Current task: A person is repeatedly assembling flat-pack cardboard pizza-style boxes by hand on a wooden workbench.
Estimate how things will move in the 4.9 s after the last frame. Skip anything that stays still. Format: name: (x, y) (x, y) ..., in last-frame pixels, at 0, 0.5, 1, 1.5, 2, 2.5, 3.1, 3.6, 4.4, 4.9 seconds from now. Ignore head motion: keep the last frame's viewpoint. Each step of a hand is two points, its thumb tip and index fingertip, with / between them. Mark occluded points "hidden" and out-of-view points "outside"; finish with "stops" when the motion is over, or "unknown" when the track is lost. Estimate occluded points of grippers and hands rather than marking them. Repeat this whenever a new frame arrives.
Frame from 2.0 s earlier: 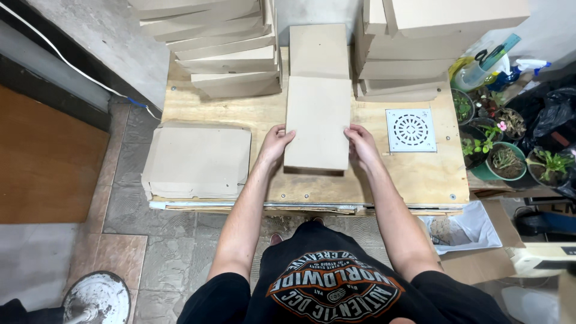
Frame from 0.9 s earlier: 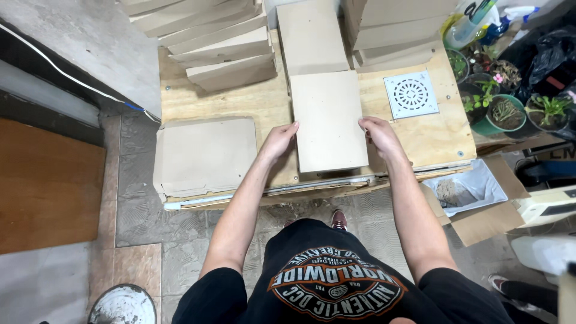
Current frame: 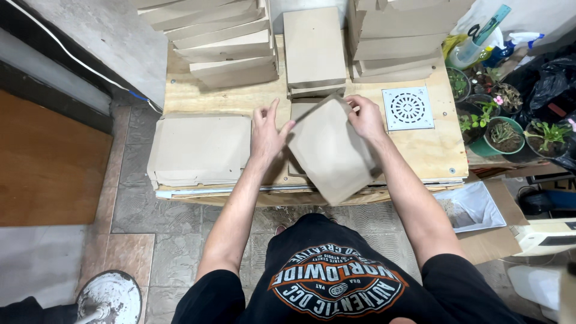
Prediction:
brown cardboard box lid: (334, 149) (345, 165) (353, 162) (341, 144) (330, 154) (326, 170) (330, 169) (334, 138) (351, 169) (361, 172)
left hand: (291, 122)/(277, 100) (305, 119)/(305, 121) (307, 121)/(301, 127) (295, 118)/(294, 121) (289, 127)/(289, 113) (300, 121)/(303, 116) (294, 114)/(296, 117) (284, 138)/(284, 132) (304, 120)/(305, 122) (313, 128)/(311, 134)
right hand: (351, 112)/(344, 98) (328, 127)/(315, 119) (328, 128)/(317, 124) (369, 103)/(363, 91) (334, 114)/(331, 100) (317, 119)/(312, 119) (319, 118)/(314, 114) (374, 95)/(374, 85) (323, 130)/(317, 125) (329, 134)/(328, 134)

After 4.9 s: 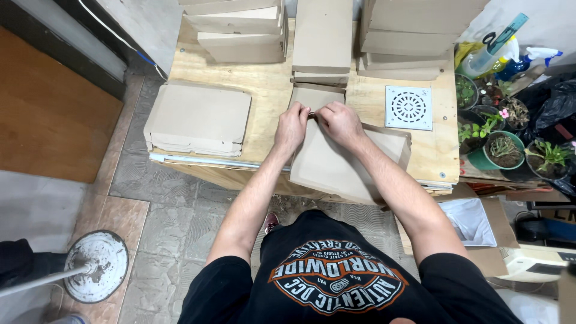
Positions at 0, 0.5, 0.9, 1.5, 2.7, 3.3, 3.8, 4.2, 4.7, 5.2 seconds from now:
brown cardboard box lid: (349, 160) (346, 164) (341, 167) (320, 142) (301, 153) (314, 150) (314, 102) (268, 77) (214, 105) (209, 120)
left hand: (308, 109)/(305, 115) (303, 116)/(299, 124) (303, 119)/(297, 124) (277, 120)/(278, 112) (275, 96)/(274, 97) (280, 95)/(275, 101) (267, 103)/(268, 104) (203, 87)/(209, 78) (166, 99)/(160, 90) (167, 116)/(161, 110)
right hand: (323, 118)/(323, 117) (316, 128)/(313, 123) (314, 127)/(310, 122) (340, 91)/(337, 84) (290, 100)/(289, 104) (295, 99)/(293, 98) (348, 43)/(340, 38) (315, 43)/(309, 38) (261, 117)/(254, 116) (233, 126)/(243, 108)

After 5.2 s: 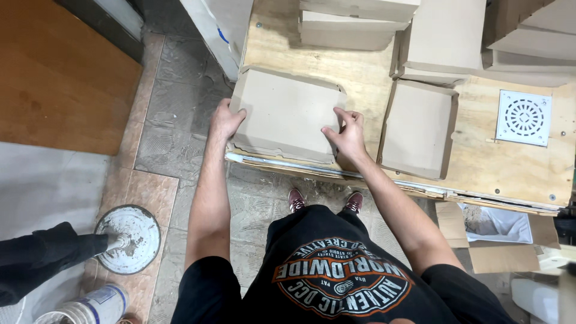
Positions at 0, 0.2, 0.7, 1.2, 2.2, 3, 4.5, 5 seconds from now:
brown cardboard box tray: (419, 129) (419, 129) (419, 129) (419, 129) (419, 129) (419, 129) (456, 182) (467, 188)
left hand: (244, 111)/(234, 102) (248, 102)/(233, 96) (255, 87)/(247, 73) (269, 92)/(252, 78) (278, 102)/(267, 82) (276, 119)/(255, 101) (447, 121)/(445, 120) (452, 131)/(446, 129)
right hand: (325, 130)/(336, 109) (323, 127)/(332, 107) (323, 127)/(337, 108) (322, 123)/(336, 106) (301, 121)/(323, 95) (318, 175)/(322, 148) (466, 134)/(456, 125) (470, 138)/(461, 134)

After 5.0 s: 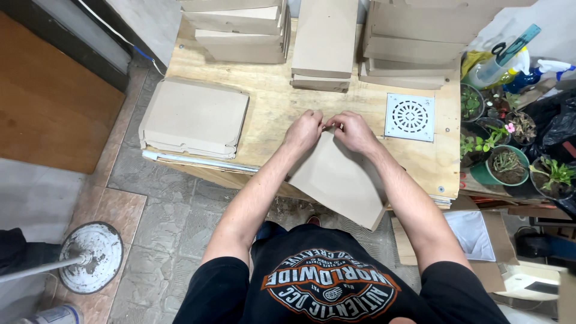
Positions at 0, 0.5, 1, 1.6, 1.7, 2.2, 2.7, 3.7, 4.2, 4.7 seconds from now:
brown cardboard box tray: (340, 176) (338, 163) (327, 166) (331, 178) (334, 178) (321, 164) (328, 147) (354, 170) (351, 170) (336, 155)
left hand: (323, 124)/(318, 124) (315, 117)/(312, 118) (307, 112)/(306, 109) (314, 119)/(312, 120) (316, 122)/(311, 124) (309, 122)/(307, 119) (285, 119)/(287, 120) (312, 132)/(309, 128) (303, 120)/(301, 123) (294, 127)/(295, 120)
right hand: (336, 130)/(327, 126) (358, 118)/(352, 107) (342, 119)/(342, 100) (329, 123)/(322, 122) (329, 125)/(323, 123) (343, 113)/(338, 106) (370, 114)/(375, 97) (326, 132)/(317, 132) (327, 128)/(319, 126) (368, 114)/(367, 102)

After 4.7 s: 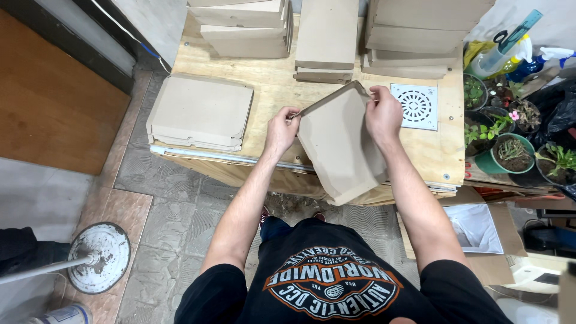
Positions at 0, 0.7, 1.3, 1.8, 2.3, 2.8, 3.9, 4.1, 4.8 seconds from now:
brown cardboard box tray: (342, 144) (345, 169) (344, 169) (339, 120) (303, 99) (256, 78) (204, 109) (203, 109) (210, 114)
left hand: (300, 118)/(300, 111) (308, 113)/(312, 114) (311, 113)/(307, 117) (300, 118)/(298, 118) (243, 93)/(246, 94) (189, 88)/(192, 87) (166, 89)/(164, 78) (169, 95)/(172, 76) (174, 99)/(176, 84)
right hand: (372, 102)/(372, 91) (327, 117)/(321, 117) (328, 118)/(323, 117) (375, 74)/(372, 65) (371, 57)/(361, 58) (316, 75)/(311, 74) (236, 112)/(239, 99) (235, 112)/(239, 87) (243, 111)/(244, 96)

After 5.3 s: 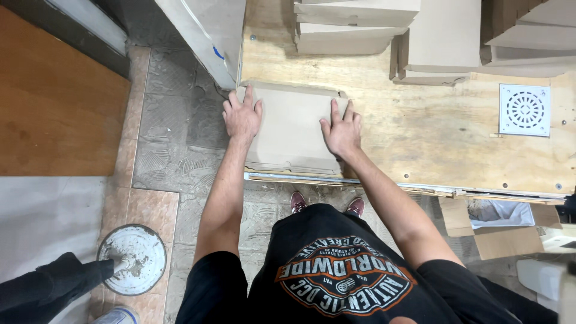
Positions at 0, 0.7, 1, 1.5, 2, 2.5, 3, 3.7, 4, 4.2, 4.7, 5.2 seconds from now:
brown cardboard box lid: (444, 34) (444, 34) (444, 34) (444, 34) (444, 34) (444, 34) (439, 25) (439, 95) (429, 112) (426, 121) (442, 127) (479, 130)
brown cardboard box tray: hidden hidden hidden hidden hidden hidden hidden (425, 146) (429, 150) (432, 154) (439, 162) (448, 171)
left hand: (261, 103)/(250, 87) (287, 111)/(283, 92) (279, 119)/(266, 99) (286, 118)/(269, 98) (325, 134)/(330, 123) (412, 85)/(397, 71) (403, 55)/(384, 55) (415, 106)/(398, 94) (399, 126)/(388, 114) (400, 135)/(391, 125) (414, 139)/(399, 125) (426, 140)/(425, 121)
right hand: (322, 121)/(334, 101) (296, 120)/(306, 93) (299, 132)/(320, 103) (307, 165)/(314, 137) (350, 152)/(343, 150) (473, 82)/(488, 66) (468, 57)/(468, 52) (465, 101)/(459, 100) (449, 124)/(453, 119) (446, 133)/(448, 131) (464, 132)/(461, 130) (540, 137)/(508, 143)

